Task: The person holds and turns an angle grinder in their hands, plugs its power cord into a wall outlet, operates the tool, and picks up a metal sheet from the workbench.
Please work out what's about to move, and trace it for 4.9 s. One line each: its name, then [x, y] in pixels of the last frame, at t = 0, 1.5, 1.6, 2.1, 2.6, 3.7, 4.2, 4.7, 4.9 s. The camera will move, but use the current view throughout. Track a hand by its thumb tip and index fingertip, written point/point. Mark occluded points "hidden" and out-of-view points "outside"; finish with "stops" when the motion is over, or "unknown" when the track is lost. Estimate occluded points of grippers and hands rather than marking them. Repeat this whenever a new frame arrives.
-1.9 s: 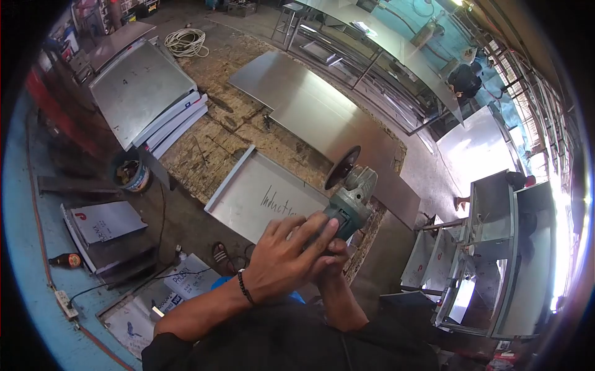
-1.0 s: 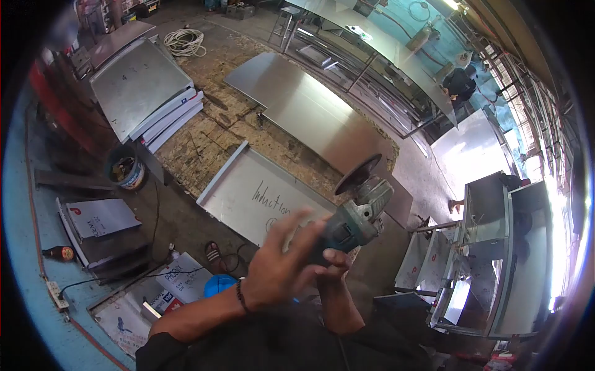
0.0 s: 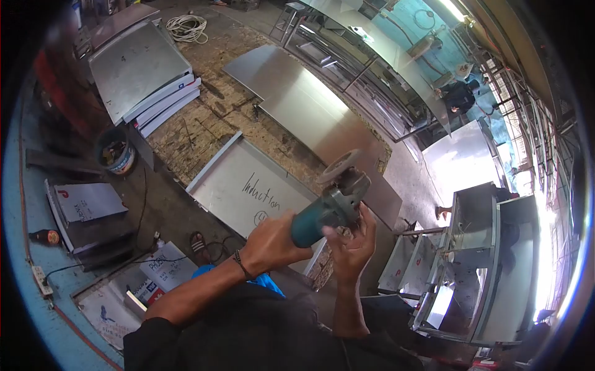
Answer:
teal angle grinder: [327, 210] [334, 214] [334, 215] [336, 216] [322, 199] [311, 201] [312, 213] [318, 216] [316, 217]
left hand: [307, 249]/[294, 227] [317, 251]/[301, 227] [317, 250]/[301, 228] [318, 251]/[303, 227] [310, 234]/[290, 211] [294, 238]/[279, 218] [294, 247]/[280, 226] stops
right hand: [326, 227]/[361, 202] [345, 219]/[363, 203] [350, 218]/[360, 202] [349, 222]/[358, 205] [337, 199]/[328, 191] [328, 195]/[314, 191] [330, 209]/[314, 204] [334, 214]/[319, 208] [333, 213]/[318, 208]

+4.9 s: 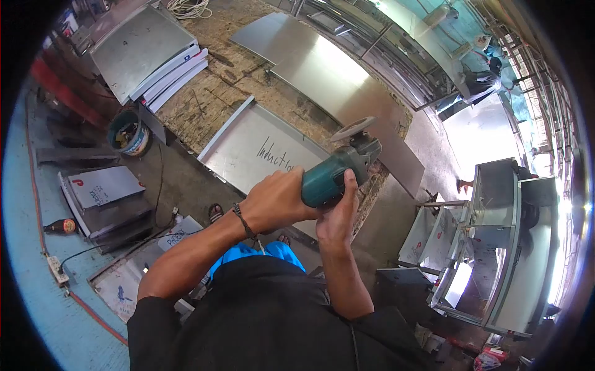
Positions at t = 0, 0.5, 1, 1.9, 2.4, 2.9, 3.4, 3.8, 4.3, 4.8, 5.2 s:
teal angle grinder: [333, 176] [335, 174] [341, 179] [344, 185] [344, 190] [340, 190] [345, 196] [346, 195] [349, 186] [336, 173] [344, 179]
left hand: [310, 213]/[297, 189] [316, 211]/[301, 192] [333, 216]/[313, 209] [339, 226]/[334, 209] [338, 231]/[335, 202] [337, 230]/[333, 201] [340, 236]/[338, 201] [343, 236]/[338, 202] [348, 222]/[341, 200] [338, 199]/[333, 198] [346, 209]/[336, 208]
right hand: [350, 171]/[335, 166] [357, 170]/[340, 163] [361, 170]/[351, 164] [356, 185]/[354, 175] [349, 199]/[368, 172] [349, 197]/[384, 171] [353, 208]/[390, 181] [358, 201]/[389, 179] [371, 181]/[377, 167] [355, 163]/[344, 162] [362, 169]/[355, 167]

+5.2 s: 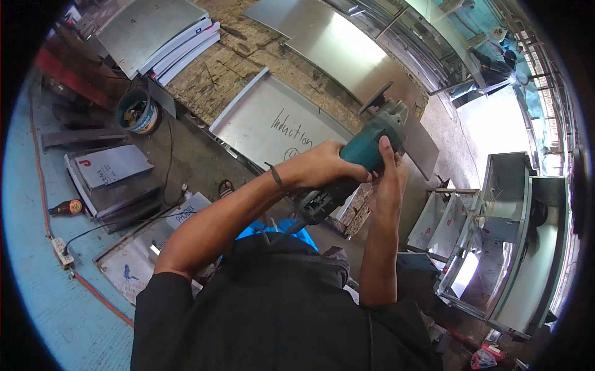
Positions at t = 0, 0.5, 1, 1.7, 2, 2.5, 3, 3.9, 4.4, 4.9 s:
right hand: [385, 139]/[376, 138] [387, 145]/[408, 137] [384, 148]/[401, 134] [385, 148]/[400, 133] [383, 148]/[399, 138] [382, 144]/[396, 138] [390, 140]/[402, 133] [395, 139]/[379, 133] stops

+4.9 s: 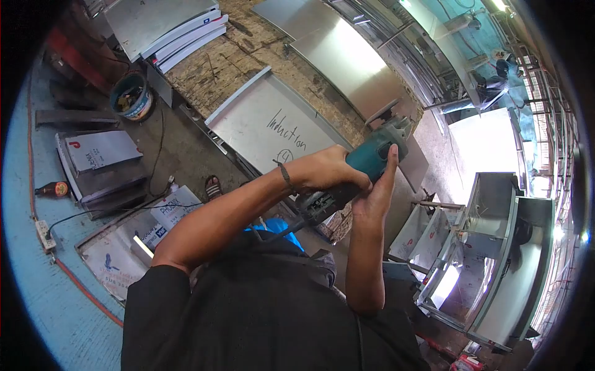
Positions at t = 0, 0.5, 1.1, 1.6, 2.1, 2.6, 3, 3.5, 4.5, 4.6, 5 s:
right hand: [396, 150]/[379, 144] [396, 151]/[378, 145] [393, 152]/[372, 147] [396, 154]/[378, 148] [399, 153]/[382, 147] [401, 154]/[384, 147] [399, 156]/[384, 148] [394, 155]/[380, 148] [393, 157]/[379, 150] [394, 158]/[380, 150] [396, 166]/[381, 153]

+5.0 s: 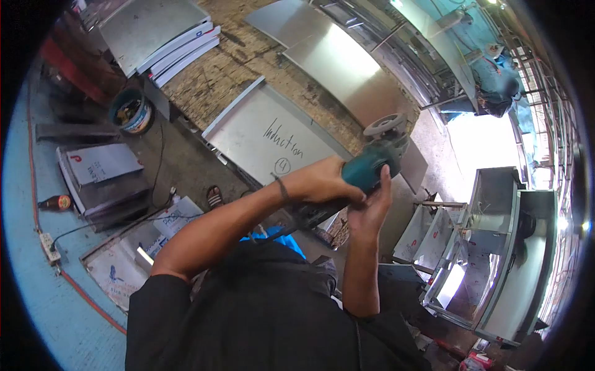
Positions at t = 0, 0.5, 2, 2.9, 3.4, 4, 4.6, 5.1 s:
teal angle grinder: [366, 169] [367, 173] [360, 198] [284, 161] [373, 223] [333, 245] [312, 266] [313, 298]
left hand: [360, 201]/[349, 189] [352, 206]/[342, 181] [337, 219]/[341, 193] [317, 167]/[304, 159] [386, 203]/[374, 199] [360, 223]/[348, 220] [342, 244]/[330, 240] [365, 299]/[337, 281]
right hand: [389, 169]/[375, 158] [379, 182]/[370, 168] [358, 219]/[353, 196] [386, 209]/[385, 203] [354, 211]/[351, 210] [349, 209]/[349, 215] [350, 212]/[350, 217] [342, 312]/[330, 280]

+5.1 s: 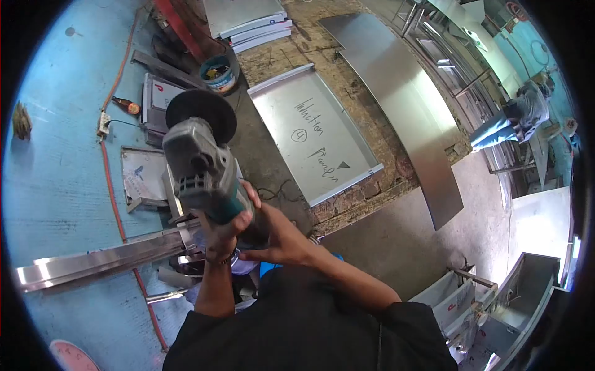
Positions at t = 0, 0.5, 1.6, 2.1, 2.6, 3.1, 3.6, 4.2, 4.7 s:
teal angle grinder: [212, 184] [191, 239] hidden hidden outside outside outside [170, 353] [189, 314]
black power cord: [277, 193] [277, 193] [271, 269] [277, 263] [321, 298] [307, 294] [288, 258] [295, 247] [285, 239]
left hand: [248, 214]/[235, 176] [232, 253]/[210, 220] unknown
right hand: [249, 254]/[253, 206] [239, 280]/[241, 239] [264, 256]/[266, 261] [274, 256]/[270, 263] [322, 293]/[326, 300] [309, 282]/[307, 282] [286, 255]/[285, 252] [292, 242]/[291, 242] [284, 239]/[283, 235]

